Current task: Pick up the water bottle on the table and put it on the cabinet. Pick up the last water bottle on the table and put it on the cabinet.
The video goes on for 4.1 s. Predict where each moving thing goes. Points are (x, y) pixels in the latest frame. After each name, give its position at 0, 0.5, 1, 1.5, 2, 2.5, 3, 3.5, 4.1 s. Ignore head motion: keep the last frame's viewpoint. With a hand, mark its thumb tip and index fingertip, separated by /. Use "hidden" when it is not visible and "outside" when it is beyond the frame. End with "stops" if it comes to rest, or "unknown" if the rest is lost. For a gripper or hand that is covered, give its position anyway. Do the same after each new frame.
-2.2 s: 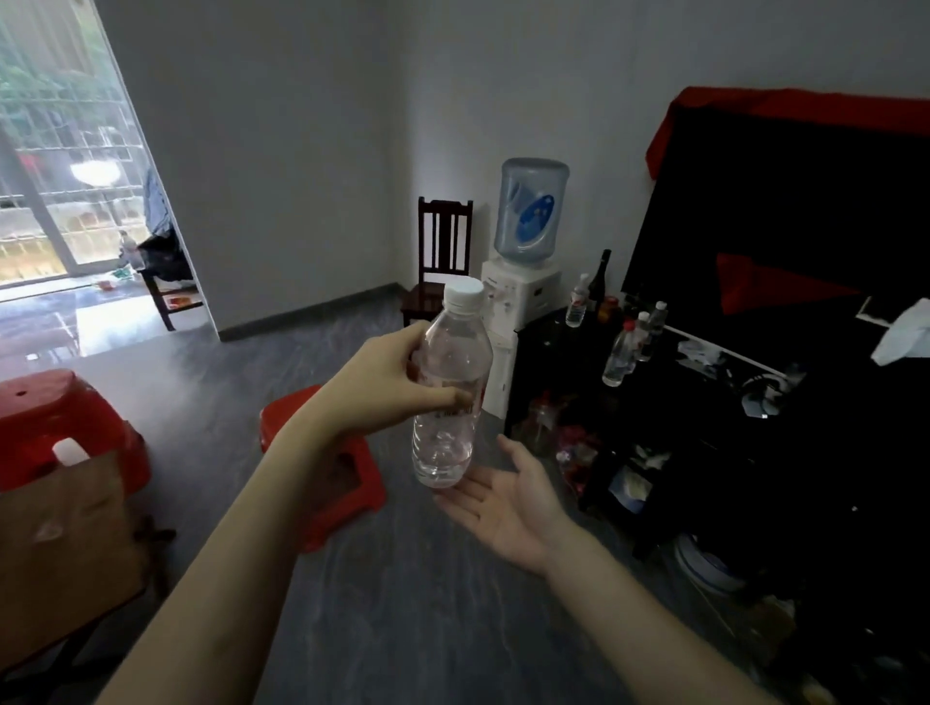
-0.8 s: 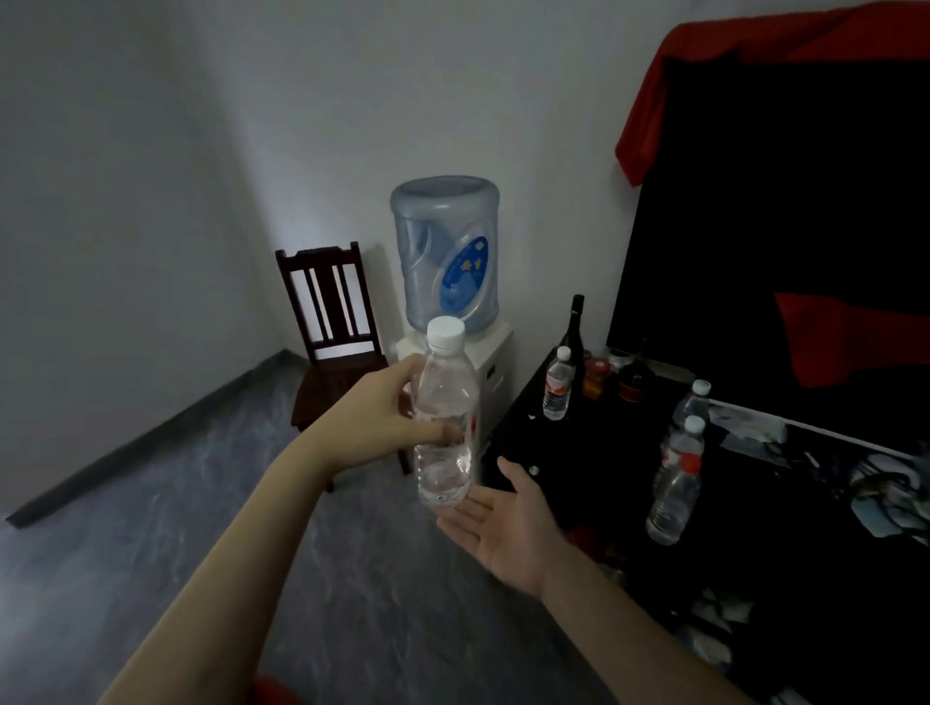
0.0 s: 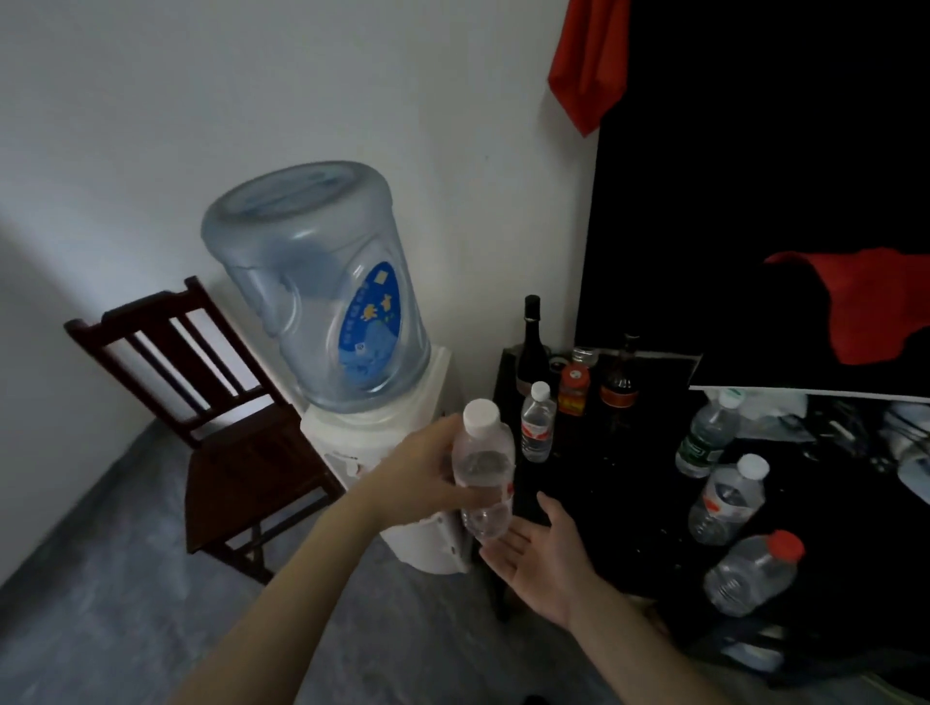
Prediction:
clear water bottle with white cap: (484, 471) (509, 463) (530, 476) (539, 481) (536, 480) (536, 480) (536, 480) hidden hidden
left hand: (499, 495)/(493, 431) (519, 472)/(514, 429) (533, 481)/(533, 445) (538, 487)/(542, 451) (493, 479)/(496, 428) (575, 346)/(578, 301) (757, 408)/(764, 323) outside unknown
right hand: (530, 493)/(485, 519) (547, 482)/(522, 503) (559, 487)/(541, 506) (561, 480)/(544, 498) (573, 448)/(561, 471) (611, 322)/(616, 331) (871, 461)/outside unknown

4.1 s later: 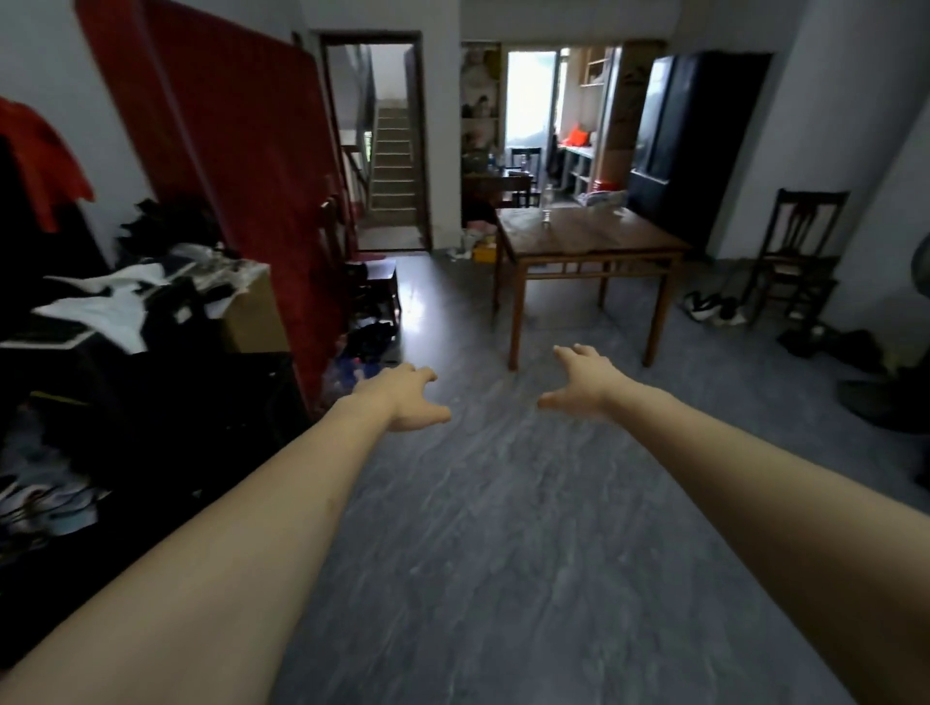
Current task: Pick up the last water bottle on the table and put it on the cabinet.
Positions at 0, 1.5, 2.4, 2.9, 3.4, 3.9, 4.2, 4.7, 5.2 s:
left hand: (449, 411)/(434, 372) (533, 325)/(513, 298) (497, 259)/(489, 249) (499, 230)/(492, 222) (467, 208)/(461, 202) (465, 197)/(462, 193) (466, 184)/(463, 181) (454, 183)/(452, 180) (492, 180)/(494, 179)
right hand: (534, 396)/(557, 344) (568, 325)/(578, 283) (528, 258)/(539, 239) (527, 224)/(535, 214) (499, 202)/(506, 193) (495, 196)/(501, 191) (492, 185)/(498, 181) (484, 186)/(490, 182) (513, 189)/(521, 188)

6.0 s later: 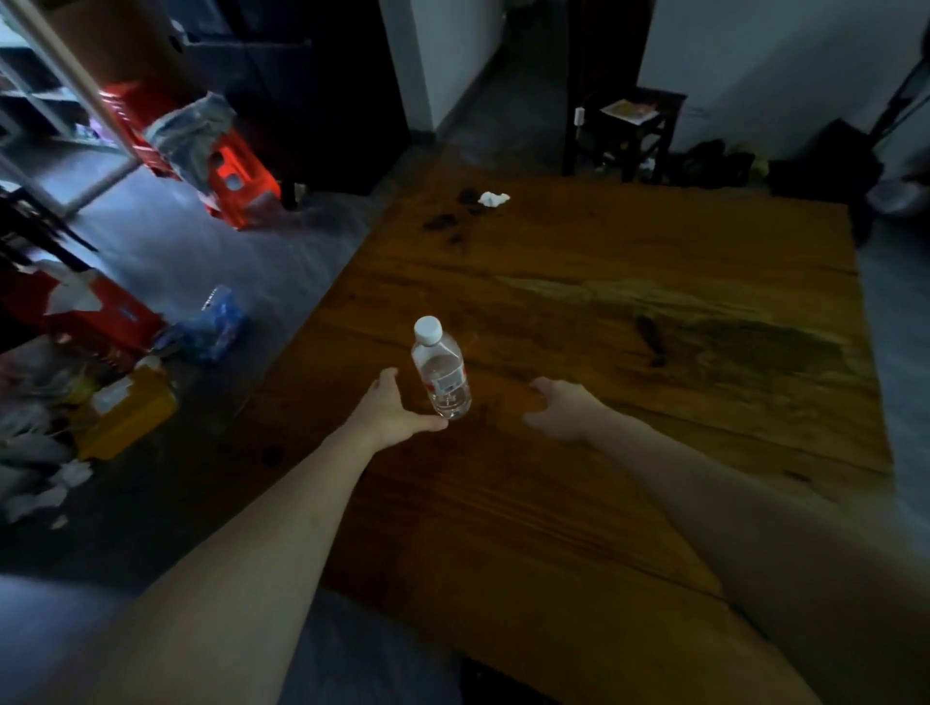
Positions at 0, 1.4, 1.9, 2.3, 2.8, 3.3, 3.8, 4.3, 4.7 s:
clear water bottle with white cap: (442, 372) (668, 381) outside hidden hidden hidden hidden hidden hidden
left hand: (445, 424)/(395, 366) (665, 436)/(722, 333) outside unknown
right hand: (521, 415)/(532, 380) (716, 469)/(636, 455) outside/(850, 598) outside unknown

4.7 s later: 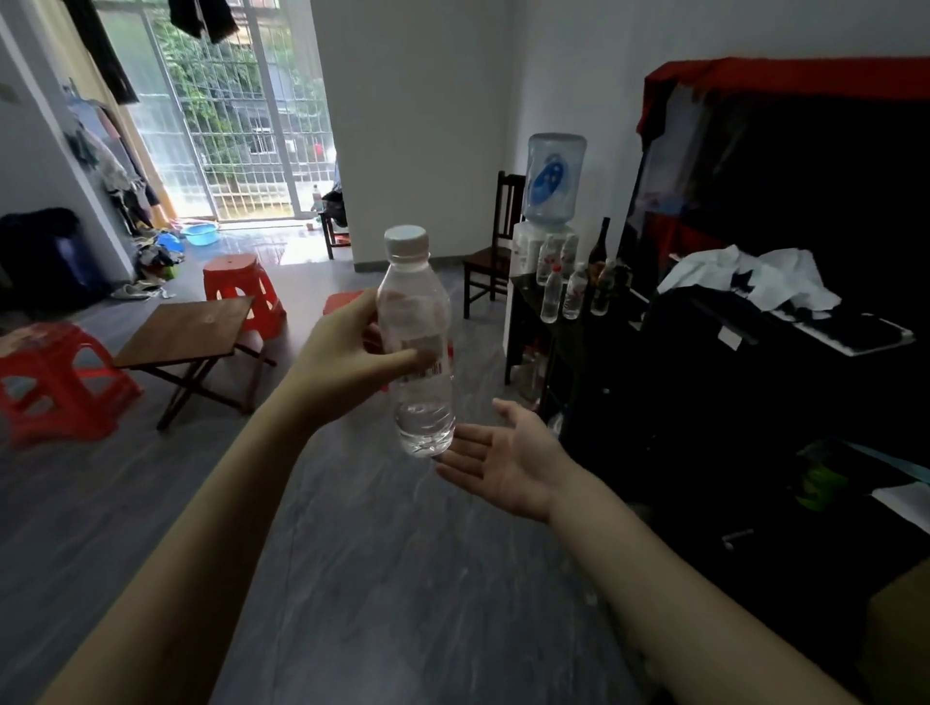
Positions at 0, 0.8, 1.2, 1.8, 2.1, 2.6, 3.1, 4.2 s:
clear water bottle with white cap: (417, 346) (406, 223) (396, 196) (432, 171) (447, 169) (487, 172) (517, 202) (529, 260)
left hand: (433, 356)/(420, 310) (415, 227)/(408, 203) (400, 200)/(397, 180) (436, 174)/(436, 161) (451, 171)/(451, 161) (486, 176)/(494, 167) (514, 205)/(525, 198) (523, 260)/(538, 259)
right hand: (486, 402)/(443, 434) (437, 263)/(416, 284) (420, 229)/(403, 242) (450, 202)/(437, 209) (463, 199)/(451, 209) (494, 198)/(482, 202) (523, 228)/(511, 229) (540, 266)/(535, 269)

